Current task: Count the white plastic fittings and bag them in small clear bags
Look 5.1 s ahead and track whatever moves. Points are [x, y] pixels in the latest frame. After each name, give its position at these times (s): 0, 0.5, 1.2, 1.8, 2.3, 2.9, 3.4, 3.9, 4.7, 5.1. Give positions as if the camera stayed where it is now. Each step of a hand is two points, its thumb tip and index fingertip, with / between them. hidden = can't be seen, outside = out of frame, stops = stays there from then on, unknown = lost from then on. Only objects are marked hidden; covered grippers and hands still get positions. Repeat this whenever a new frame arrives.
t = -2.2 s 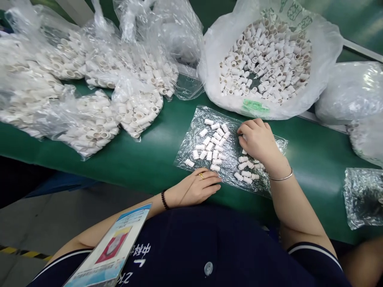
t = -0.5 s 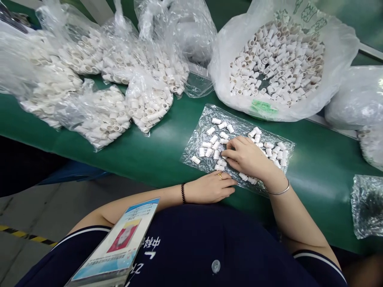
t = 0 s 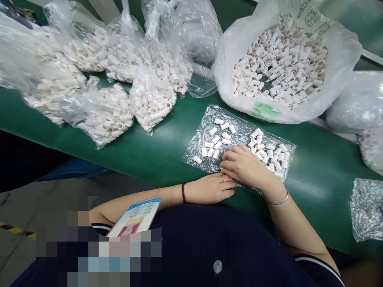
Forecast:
three white plastic fittings: hidden hidden hidden hidden hidden hidden hidden hidden [264, 75] [274, 123]
left hand: [230, 194]/[232, 193] [231, 196]/[233, 193] [230, 196]/[232, 192] [230, 195]/[232, 193] [229, 195]/[231, 192] [230, 194]/[231, 192] [227, 196]/[230, 192] [227, 195]/[230, 193] [227, 195]/[231, 193] [228, 189]/[240, 180]
right hand: [222, 167]/[225, 170] [227, 144]/[226, 143] [227, 133]/[226, 130] [219, 142]/[218, 140] [212, 155]/[210, 152] [208, 154]/[206, 155] [251, 101]/[247, 100] [268, 77]/[265, 81] [259, 73]/[261, 76] [278, 116]/[273, 124]

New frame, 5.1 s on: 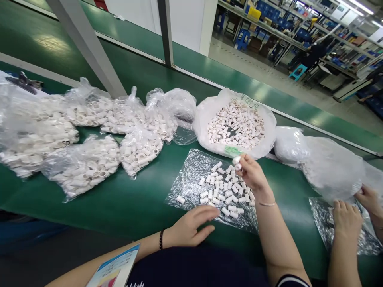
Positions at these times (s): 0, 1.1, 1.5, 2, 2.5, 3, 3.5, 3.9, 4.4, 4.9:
small clear plastic bag: hidden hidden hidden hidden hidden [178, 112] [177, 158] [186, 183] [209, 173] [206, 179]
three white plastic fittings: [237, 163] [209, 196] [208, 197] [200, 186] hidden hidden hidden hidden hidden hidden
left hand: [211, 226]/[221, 214] [193, 180]/[215, 183] [193, 180]/[217, 184] [182, 173]/[206, 175] [197, 164]/[200, 156] [184, 115]/[188, 116] [162, 156]/[161, 159] [183, 177]/[178, 174] [172, 169]/[169, 174] [182, 179]/[187, 177]
right hand: [238, 158]/[238, 162] [225, 195]/[223, 183] [210, 204]/[215, 184] [217, 201]/[218, 186] [213, 202]/[212, 191] [188, 223]/[179, 216] [185, 171]/[196, 148] [200, 179]/[200, 181] [252, 172]/[248, 173] [231, 183]/[230, 179]

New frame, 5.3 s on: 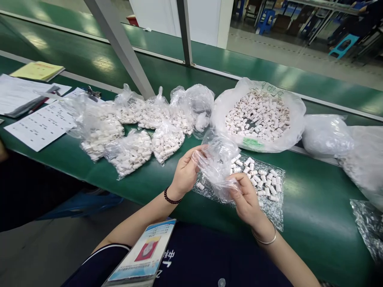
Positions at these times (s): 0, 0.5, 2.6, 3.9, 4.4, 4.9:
small clear plastic bag: [217, 163] [235, 167] [243, 186] [217, 153] [178, 145] [193, 155]
left hand: [202, 152]/[207, 148] [219, 181]/[212, 178] [230, 190]/[230, 184] [197, 171]/[203, 164] [170, 161]/[163, 142] [178, 166]/[182, 150]
right hand: [228, 188]/[227, 184] [257, 168]/[262, 165] [218, 185]/[220, 164] [225, 158]/[226, 147] [213, 187]/[211, 182] [200, 188]/[198, 190]

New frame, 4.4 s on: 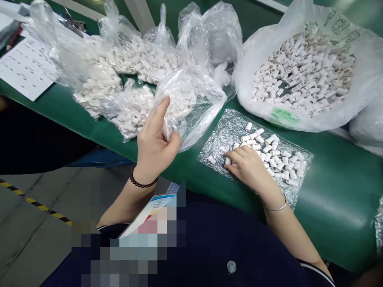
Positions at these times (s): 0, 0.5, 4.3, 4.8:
small clear plastic bag: [190, 105] [209, 122] [216, 139] [213, 142]
left hand: [179, 127]/[170, 98] [189, 134]/[195, 114] unknown
right hand: [226, 163]/[225, 157] [211, 161]/[208, 164] [213, 172]/[210, 166] [214, 173]/[210, 166]

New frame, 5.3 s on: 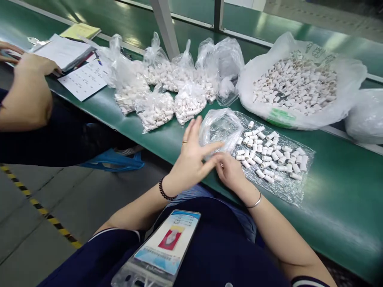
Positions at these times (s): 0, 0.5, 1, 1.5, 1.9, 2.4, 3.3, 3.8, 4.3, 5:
small clear plastic bag: [221, 131] [211, 146] [202, 149] [213, 140] [216, 147] [219, 152] [216, 148] [222, 151] [212, 149] [218, 152]
right hand: [216, 160]/[211, 156] [234, 162]/[227, 159] [252, 158]/[251, 150] [247, 157]/[244, 152] [236, 155]/[237, 156] [237, 153]/[235, 152] [270, 133]/[263, 129] [247, 145]/[235, 135] [265, 155]/[260, 154] [249, 163]/[250, 159]

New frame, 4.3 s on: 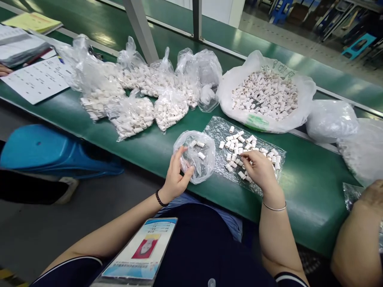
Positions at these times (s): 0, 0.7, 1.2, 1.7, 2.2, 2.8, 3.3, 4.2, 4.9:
small clear plastic bag: [195, 155] [201, 158] [201, 158] [201, 158] [202, 158] [203, 158] [199, 158] [197, 159] [196, 158]
pair of white plastic fittings: hidden hidden hidden hidden hidden hidden [226, 168] [241, 162] hidden
left hand: [191, 167]/[183, 147] [197, 173]/[191, 154] [197, 173]/[193, 155] [197, 173]/[193, 154] [199, 173]/[195, 155] [199, 173]/[196, 156] [196, 173]/[189, 155] [195, 173]/[186, 155] [194, 174]/[183, 151]
right hand: [245, 157]/[241, 157] [232, 166]/[233, 162] [231, 167]/[229, 163] [236, 161]/[231, 159] [241, 173]/[240, 166] [237, 169]/[234, 164] [227, 169]/[225, 167] [253, 149]/[235, 148] [221, 171]/[216, 163]

